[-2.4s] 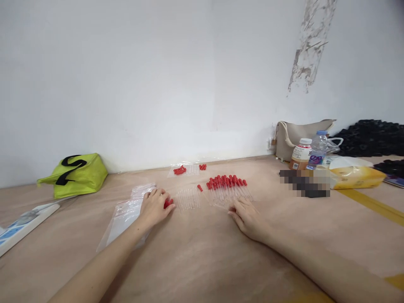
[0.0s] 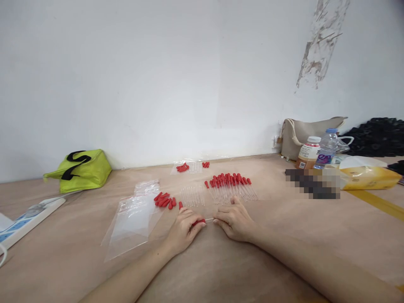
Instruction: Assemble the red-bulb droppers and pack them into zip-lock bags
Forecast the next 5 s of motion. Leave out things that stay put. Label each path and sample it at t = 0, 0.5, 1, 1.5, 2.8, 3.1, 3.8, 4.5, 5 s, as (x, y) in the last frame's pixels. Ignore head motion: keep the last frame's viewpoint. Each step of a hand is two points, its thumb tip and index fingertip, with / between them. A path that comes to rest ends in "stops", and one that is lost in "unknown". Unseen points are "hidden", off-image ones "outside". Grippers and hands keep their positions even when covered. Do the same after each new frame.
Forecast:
red rubber bulb: (201, 221) (201, 225) (211, 193) (207, 180) hidden hidden (207, 185) stops
clear dropper tube: (211, 220) (210, 223) (221, 203) (211, 188) hidden hidden hidden hidden hidden
red rubber bulb: (181, 205) (181, 205) (181, 205) (181, 205) hidden (177, 202) (197, 217) (199, 223) (198, 228)
clear dropper tube: hidden hidden hidden hidden hidden hidden (210, 213) (210, 220) (210, 226)
left hand: (205, 223)/(205, 225) (206, 224)/(206, 227) (197, 216)/(194, 216) (201, 224)/(201, 227) (183, 206)/(182, 208) (179, 205)/(180, 199) (201, 218)/(202, 219) (201, 224)/(205, 226) (204, 229)/(204, 233)
right hand: (216, 220)/(218, 223) (212, 221)/(217, 228) (225, 207)/(228, 213) (212, 189)/(216, 196) (204, 195)/(205, 194) unknown

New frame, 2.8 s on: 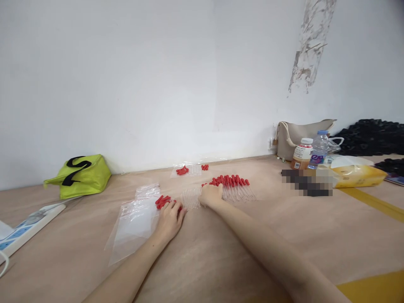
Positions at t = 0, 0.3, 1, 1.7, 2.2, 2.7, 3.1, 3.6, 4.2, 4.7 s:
red rubber bulb: hidden (179, 204) (199, 218) (201, 223) (200, 229) (200, 220) (216, 184) (211, 184) hidden hidden
clear dropper tube: hidden hidden (211, 214) (211, 221) (211, 226) (207, 221) (222, 194) hidden hidden hidden
left hand: (185, 208)/(183, 211) (180, 207)/(181, 202) (202, 219)/(203, 220) (203, 224)/(207, 227) (206, 229)/(206, 233) (199, 222)/(205, 216) (200, 223)/(202, 222) (200, 223)/(202, 223) (199, 224)/(202, 222) (182, 207)/(180, 208)

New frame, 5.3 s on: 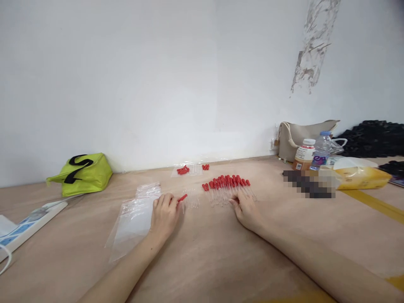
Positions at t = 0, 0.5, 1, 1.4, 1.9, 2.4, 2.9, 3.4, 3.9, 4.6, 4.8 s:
red rubber bulb: (182, 198) (202, 220) (199, 216) (200, 215) (201, 221) (202, 227) (213, 191) (208, 184) hidden hidden hidden
clear dropper tube: (225, 200) (214, 213) (217, 205) (213, 214) (214, 220) (212, 225) (221, 200) (212, 190) hidden hidden hidden
left hand: (181, 203)/(180, 203) (198, 219)/(206, 218) (202, 217)/(203, 219) (202, 217)/(203, 217) (206, 223)/(207, 224) (208, 226)/(208, 228) (197, 220)/(198, 216) (198, 222)/(200, 223) (198, 223)/(200, 224) (179, 202)/(177, 196) (185, 200)/(184, 196)
right hand: (232, 201)/(232, 203) (225, 214)/(220, 216) (226, 210)/(220, 210) (224, 215)/(219, 216) (223, 218)/(219, 220) (218, 222)/(222, 230) (226, 205)/(225, 210) (210, 191)/(212, 195) (203, 194)/(205, 196) (201, 196)/(201, 195) (210, 192)/(208, 193)

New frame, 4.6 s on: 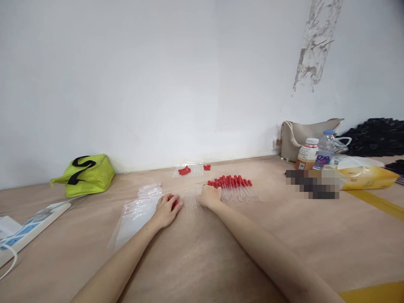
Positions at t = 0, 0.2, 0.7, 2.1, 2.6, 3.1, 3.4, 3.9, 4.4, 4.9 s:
red rubber bulb: hidden hidden hidden (185, 193) (202, 214) (201, 215) (201, 222) (201, 225) (214, 196) (214, 183)
clear dropper tube: hidden hidden hidden (222, 202) (216, 212) (212, 216) (213, 221) (213, 225) (221, 204) hidden
left hand: (181, 203)/(179, 197) (186, 201)/(186, 197) (182, 193)/(182, 192) (183, 194)/(186, 192) (204, 216)/(205, 216) (205, 218)/(206, 219) (206, 223)/(208, 225) (207, 226)/(209, 228) (201, 221)/(203, 215) (203, 224)/(205, 223)
right hand: (203, 196)/(203, 196) (211, 192)/(210, 194) (236, 201)/(231, 198) (232, 204)/(229, 206) (225, 216)/(223, 217) (222, 220)/(222, 222) (222, 221)/(221, 226) (218, 220)/(220, 230) (225, 206)/(229, 215) (217, 188)/(219, 192)

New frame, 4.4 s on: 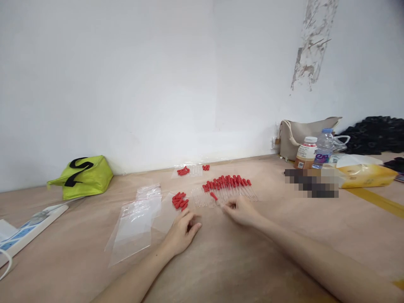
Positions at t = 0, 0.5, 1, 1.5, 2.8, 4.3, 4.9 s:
red rubber bulb: (213, 196) (214, 183) hidden hidden hidden hidden hidden
red rubber bulb: hidden hidden hidden hidden (197, 219) (200, 229) (223, 183)
clear dropper tube: hidden hidden hidden (200, 216) (209, 219) (210, 227) (227, 192)
left hand: (200, 222)/(202, 216) (202, 225)/(204, 224) (188, 210)/(188, 213) (186, 210)/(183, 212) (199, 220)/(201, 221) (205, 230)/(207, 232) (198, 223)/(202, 222)
right hand: (225, 206)/(228, 216) (216, 188)/(219, 193) (195, 202)/(200, 205) (203, 224)/(210, 225) (217, 221)/(219, 223) (214, 223)/(219, 233) (227, 192)/(229, 201)

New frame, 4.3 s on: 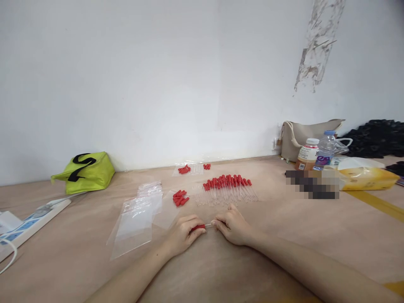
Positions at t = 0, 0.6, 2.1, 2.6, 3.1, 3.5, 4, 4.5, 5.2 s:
red rubber bulb: (199, 226) (223, 182) hidden hidden hidden hidden hidden hidden hidden
clear dropper tube: (210, 225) (227, 191) hidden hidden hidden hidden hidden hidden hidden
red rubber bulb: hidden hidden (178, 195) (202, 221) (200, 216) (201, 216) (201, 216) (204, 226) (204, 224)
clear dropper tube: hidden hidden hidden (217, 202) (218, 208) (214, 215) (213, 217) (215, 223) (213, 226)
left hand: (204, 227)/(206, 229) (197, 220)/(201, 220) (184, 203)/(184, 202) (199, 223)/(202, 223) (203, 218)/(205, 218) (202, 217)/(205, 218) (202, 216)/(206, 219) (207, 226)/(210, 231) (206, 226)/(210, 227)
right hand: (213, 221)/(218, 231) (227, 191)/(229, 200) (205, 197)/(208, 197) (222, 206)/(225, 209) (227, 213)/(221, 211) (223, 219)/(218, 219) (222, 221)/(217, 220) (225, 222)/(219, 225) (219, 225)/(222, 231)

